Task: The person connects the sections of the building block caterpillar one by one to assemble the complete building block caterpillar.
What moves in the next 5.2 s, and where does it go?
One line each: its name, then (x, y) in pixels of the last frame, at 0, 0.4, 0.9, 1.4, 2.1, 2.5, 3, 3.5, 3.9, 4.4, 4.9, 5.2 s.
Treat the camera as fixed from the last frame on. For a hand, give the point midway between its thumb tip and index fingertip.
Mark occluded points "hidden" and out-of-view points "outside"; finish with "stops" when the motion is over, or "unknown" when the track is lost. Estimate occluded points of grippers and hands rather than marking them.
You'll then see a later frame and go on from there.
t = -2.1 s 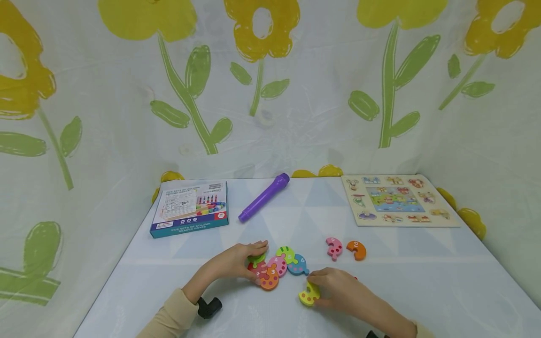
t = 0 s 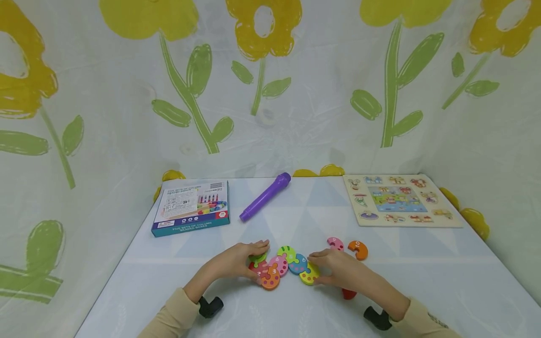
red caterpillar block: (348, 293) (348, 293) (348, 293) (348, 293) (346, 286) (344, 284) (339, 277) (333, 272) (329, 270) (326, 266) (320, 262) (319, 262)
right hand: (308, 276) (313, 275) (320, 275) (329, 282) (341, 293) (341, 290) (334, 281) (328, 276) (326, 274) (322, 271) (317, 266) (315, 265)

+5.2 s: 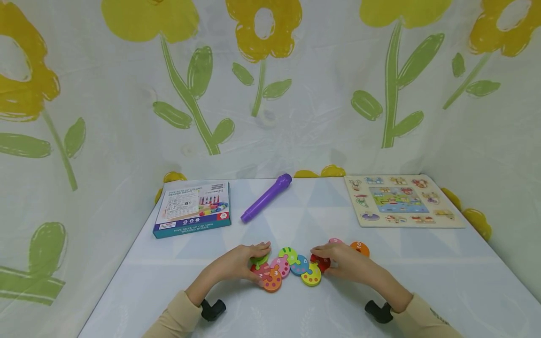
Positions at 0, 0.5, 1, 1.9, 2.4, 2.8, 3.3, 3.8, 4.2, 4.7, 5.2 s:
pink caterpillar block: (336, 242) (336, 242) (336, 242) (337, 250) (337, 248) (336, 248) (335, 247) (334, 246) (331, 248) (328, 250) (327, 251)
right hand: (317, 266) (316, 266) (317, 264) (330, 256) (333, 254) (332, 253) (332, 253) (332, 251) (329, 251) (325, 253) (324, 254)

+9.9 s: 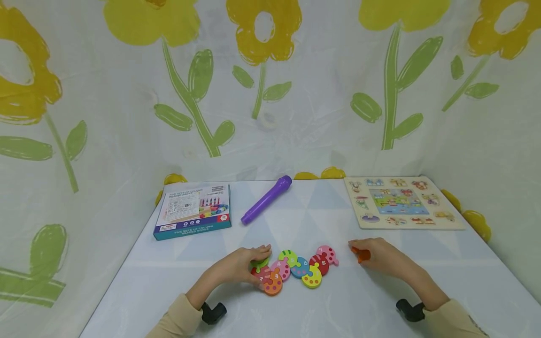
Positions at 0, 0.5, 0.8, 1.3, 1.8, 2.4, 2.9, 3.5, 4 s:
orange caterpillar block: (362, 254) (363, 256) (362, 257) (357, 260) (352, 262) (344, 262) (341, 262) stops
right hand: (353, 258) (356, 259) (356, 260) (351, 263) (346, 265) (339, 266) (335, 264) stops

